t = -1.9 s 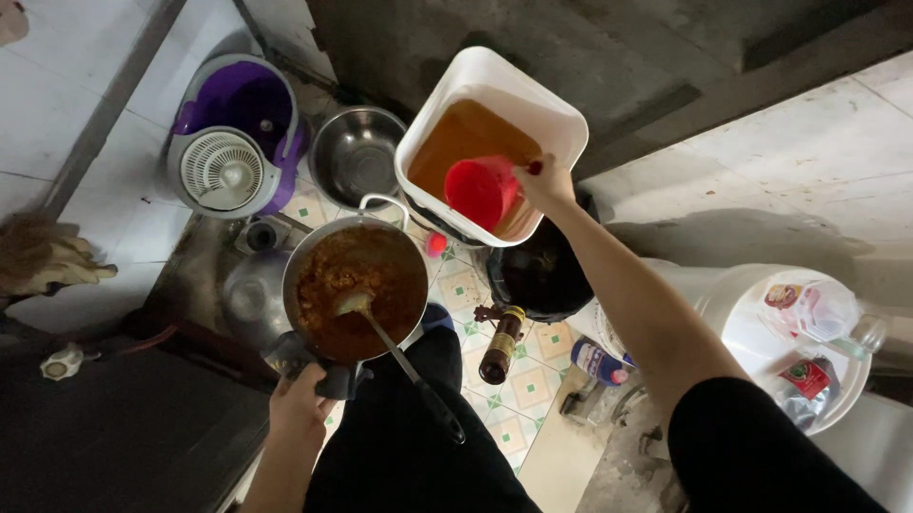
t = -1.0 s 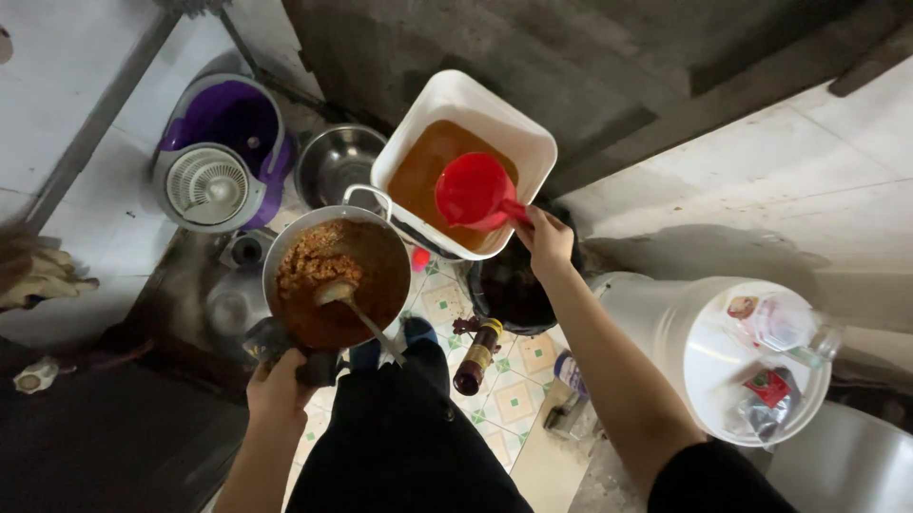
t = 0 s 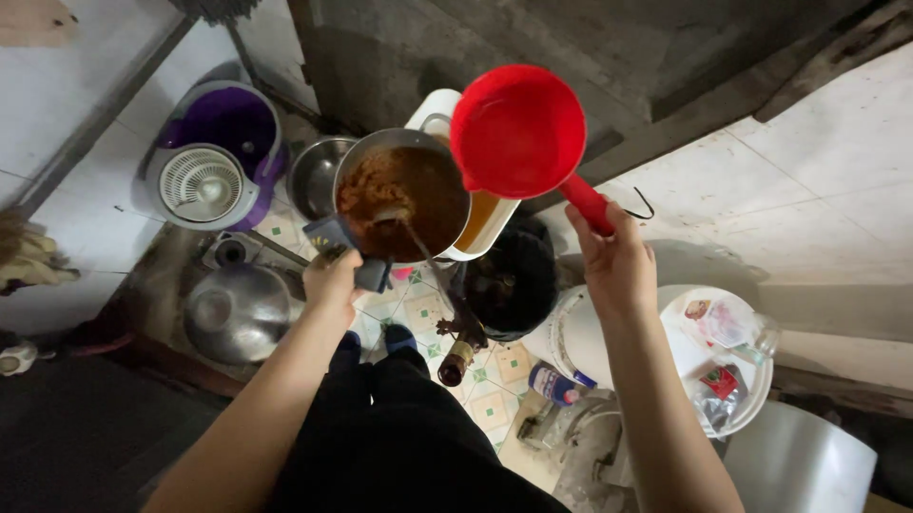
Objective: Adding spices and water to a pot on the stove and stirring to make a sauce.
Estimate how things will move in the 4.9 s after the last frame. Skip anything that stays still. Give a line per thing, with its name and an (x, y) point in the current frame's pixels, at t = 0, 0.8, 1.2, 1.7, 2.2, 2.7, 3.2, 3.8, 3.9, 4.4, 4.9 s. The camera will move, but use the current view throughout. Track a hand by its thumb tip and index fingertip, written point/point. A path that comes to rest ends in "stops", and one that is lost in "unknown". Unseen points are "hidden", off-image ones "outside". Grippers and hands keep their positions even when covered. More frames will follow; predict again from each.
small two-handled metal pot: (402, 197) (418, 198) (416, 199) (413, 199) (402, 203) (351, 220) (314, 245) (363, 242) (377, 241) (522, 325) (618, 449)
red plastic water scoop: (518, 133) (477, 140) (470, 131) (467, 136) (509, 125) (465, 204) (459, 219) stops
metal ladle with black handle: (435, 271) (457, 271) (452, 267) (448, 270) (435, 281) (395, 295) (367, 317) (393, 320) (402, 320) (547, 427) outside
gray pot holder with yellow lettering: (347, 252) (368, 244) (363, 249) (359, 250) (344, 260) (296, 287) (258, 321) (291, 298) (304, 293) (429, 336) (527, 433)
left hand: (357, 257)/(349, 246) (377, 247)/(370, 241) (373, 252)/(363, 248) (369, 255)/(363, 248) (354, 266)/(347, 256) (306, 291)/(299, 283) (265, 328)/(261, 323) (302, 310)/(295, 290) (313, 305)/(306, 285) (431, 350)/(433, 334) (527, 445)/(529, 429)
right hand: (619, 208)/(599, 204) (561, 202)/(563, 181) (551, 200)/(556, 176) (558, 198)/(556, 179) (588, 198)/(563, 199) (485, 231)/(489, 218) (457, 239)/(452, 234) (463, 319)/(455, 291) (452, 364)/(440, 335) (526, 477)/(543, 460) outside

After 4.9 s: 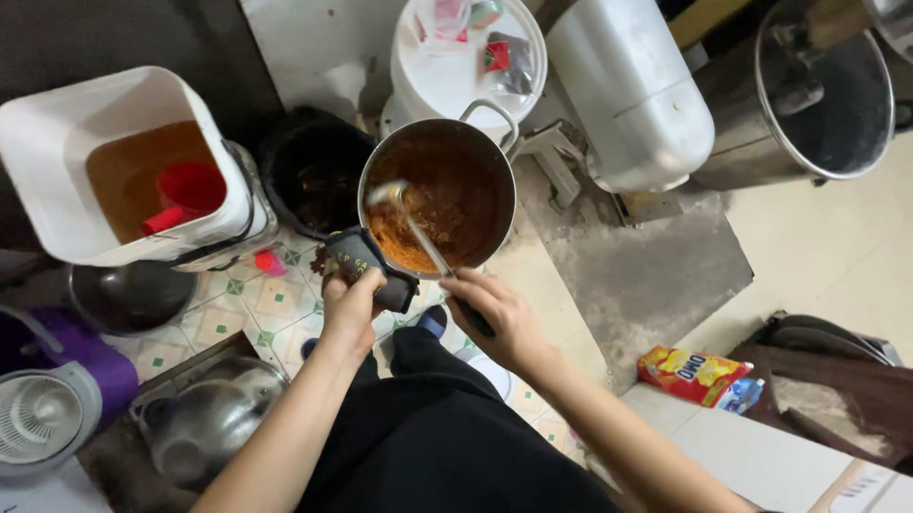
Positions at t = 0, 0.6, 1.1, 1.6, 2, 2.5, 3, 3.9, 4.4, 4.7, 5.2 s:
small two-handled metal pot: (437, 198) (449, 199) (434, 193) (469, 199) (491, 207) (500, 214) (547, 209) (751, 266) (900, 300) outside outside
metal ladle with black handle: (434, 255) (510, 215) (486, 254) (500, 244) (526, 220) (566, 265) (628, 250) (799, 293) outside outside outside
gray pot holder with yellow lettering: (371, 268) (384, 267) (387, 262) (410, 262) (423, 264) (428, 257) (486, 248) (689, 254) (849, 262) (910, 258) outside
left hand: (379, 275)/(371, 264) (397, 274)/(391, 264) (401, 267)/(394, 259) (419, 269)/(414, 259) (432, 268)/(428, 264) (440, 264)/(435, 257) (494, 255)/(488, 246) (695, 261)/(688, 255) (850, 265)/(847, 261) outside/(910, 258) outside
right hand: (452, 301)/(449, 279) (517, 263)/(519, 242) (516, 252)/(506, 256) (517, 277)/(517, 268) (520, 261)/(528, 249) (586, 304)/(581, 290) (636, 273)/(638, 267) (800, 322)/(799, 318) outside outside outside

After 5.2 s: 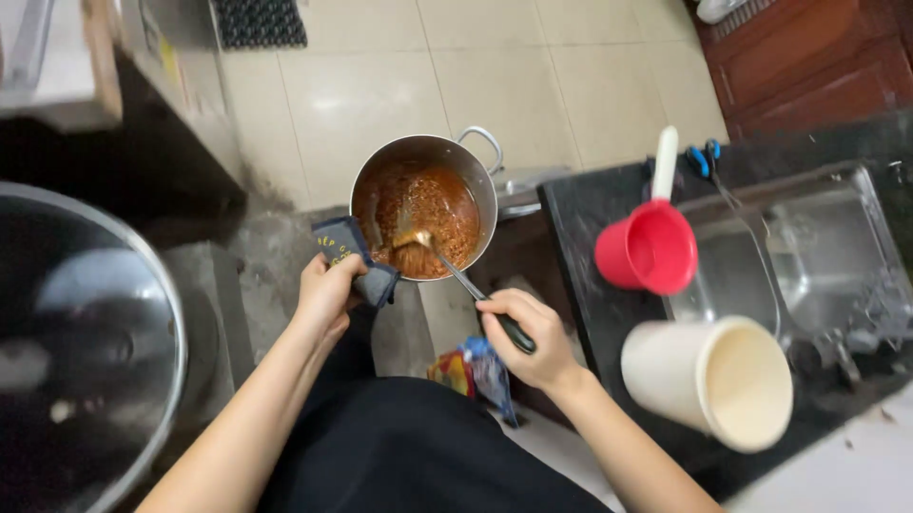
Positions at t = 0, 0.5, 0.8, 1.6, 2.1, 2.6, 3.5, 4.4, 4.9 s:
small two-handled metal pot: (424, 208) outside outside outside outside outside outside outside outside
metal ladle with black handle: (464, 281) outside outside outside outside outside outside outside outside
gray pot holder with yellow lettering: (352, 258) (382, 16) outside outside outside outside outside outside outside
left hand: (362, 263)/(355, 254) (390, 21)/(387, 16) outside outside outside outside outside outside outside
right hand: (489, 314)/(487, 302) outside outside outside outside outside outside outside outside

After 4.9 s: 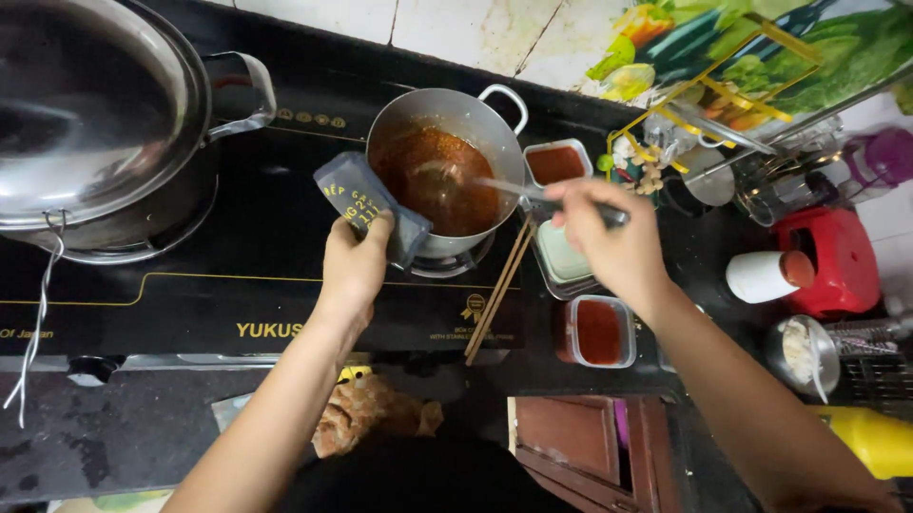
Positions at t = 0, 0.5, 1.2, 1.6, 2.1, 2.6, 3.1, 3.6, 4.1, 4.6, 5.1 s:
small two-handled metal pot: (445, 168) (449, 178) (447, 182) (448, 180) (449, 176) (455, 178) (456, 187) stops
metal ladle with black handle: (521, 190) (511, 138) (451, 166) (491, 184) (527, 220) (500, 209) (500, 247) (481, 253) (482, 266) stops
gray pot holder with yellow lettering: (371, 207) (382, 235) (381, 234) (379, 247) (387, 244) (395, 249) (398, 285) (359, 341) (379, 368) (433, 420) (337, 433)
rectangular metal tin of chili paste: (666, 356) (666, 356) (666, 356) (666, 356) (666, 356) (666, 356) (666, 356) (666, 356) (666, 356) (666, 356) (680, 330)
small metal spoon: (684, 365) (684, 365) (684, 365) (684, 365) (684, 365) (684, 365) (684, 365) (684, 365) (684, 365) (684, 365) (676, 339)
left hand: (384, 212)/(383, 209) (407, 234)/(398, 240) (404, 238)/(399, 239) (402, 243)/(406, 246) (403, 242)/(408, 246) (413, 247)/(419, 249) (412, 285)/(410, 289) (379, 344)/(358, 340) (393, 377)/(378, 364) (438, 428)/(417, 432) (346, 436)/(326, 440)
right hand: (556, 207)/(539, 203) (522, 87)/(541, 102) (423, 187)/(442, 174) (523, 224)/(504, 198) (556, 249)/(550, 232) (563, 198)/(540, 202) (514, 299)/(514, 279) (488, 309)/(492, 289) (489, 382)/(543, 321) (665, 406)/(656, 396) (675, 354)/(666, 357)

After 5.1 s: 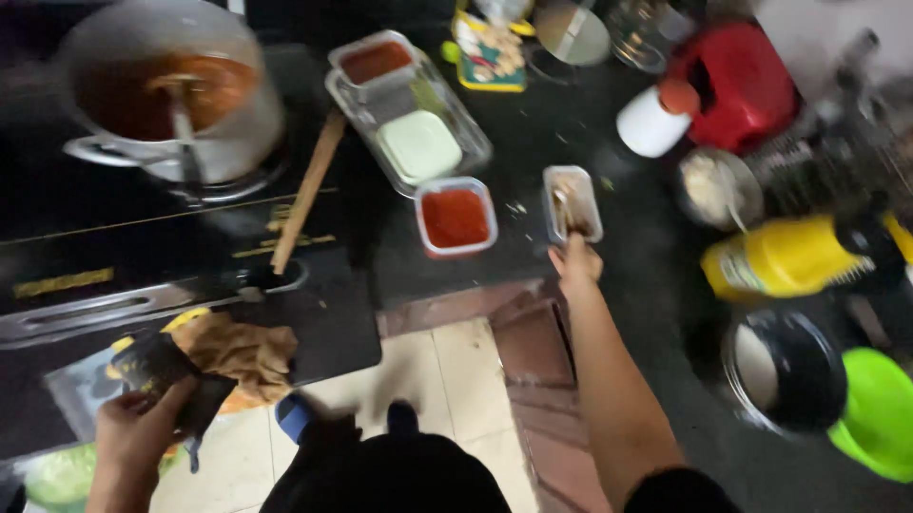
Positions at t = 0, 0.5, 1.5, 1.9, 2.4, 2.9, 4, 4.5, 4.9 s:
gray pot holder with yellow lettering: (168, 378) (69, 361) (52, 373) stops
rectangular metal tin of chili paste: (572, 205) (555, 200) outside outside outside outside outside outside outside
small metal spoon: (566, 214) (564, 207) outside outside outside (9, 19) (104, 26) outside (94, 25)
left hand: (184, 380)/(173, 390) (96, 344)/(43, 378) outside outside outside outside (2, 91)/outside (9, 66)/outside (29, 56)/outside
right hand: (575, 232)/(569, 238) (576, 244)/(569, 243) outside outside outside (90, 45)/(41, 21) (147, 41)/(136, 27) (143, 22)/(129, 6) (125, 37)/(117, 21)

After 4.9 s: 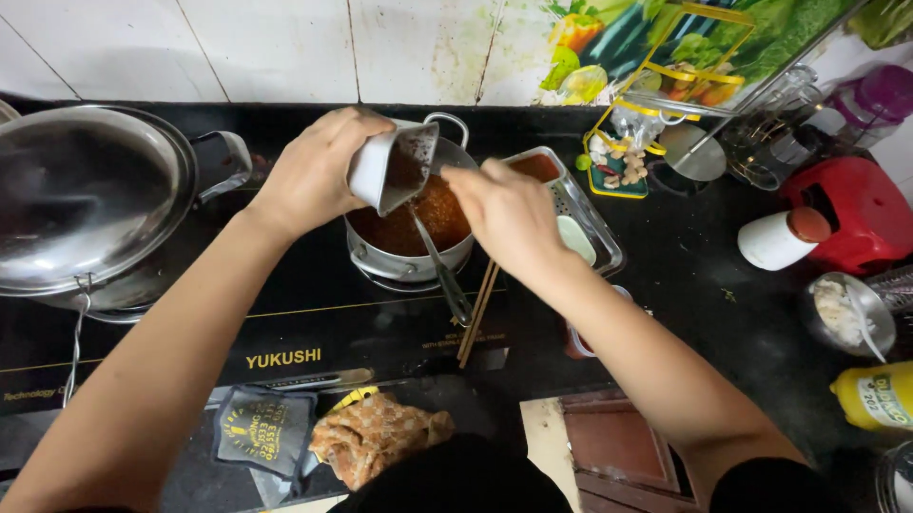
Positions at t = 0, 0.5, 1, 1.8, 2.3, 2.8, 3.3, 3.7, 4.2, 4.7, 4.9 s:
rectangular metal tin of chili paste: (395, 167) (418, 163) (434, 171) (386, 162) (385, 164) (365, 171) (371, 173) (373, 182) (370, 189) (380, 193) (378, 192)
small metal spoon: (431, 171) hidden hidden (447, 177) (426, 172) (370, 193) (402, 201) (369, 213) (419, 196) (402, 199) (419, 192)
left hand: (378, 190)/(385, 127) (402, 177)/(429, 132) (415, 172)/(453, 145) (377, 198)/(355, 125) (377, 197)/(347, 134) (362, 209)/(321, 134) (362, 201)/(340, 142) (363, 204)/(338, 150) (352, 200)/(349, 157) (358, 207)/(366, 156) (355, 204)/(362, 149)
right hand: (462, 185)/(454, 172) (469, 188)/(464, 180) (480, 189)/(475, 181) (480, 188)/(475, 174) (447, 198)/(443, 184) (413, 226)/(412, 213) (424, 233)/(421, 221) (421, 242)/(418, 225) (442, 214)/(437, 201) (426, 205)/(425, 195) (441, 200)/(440, 193)

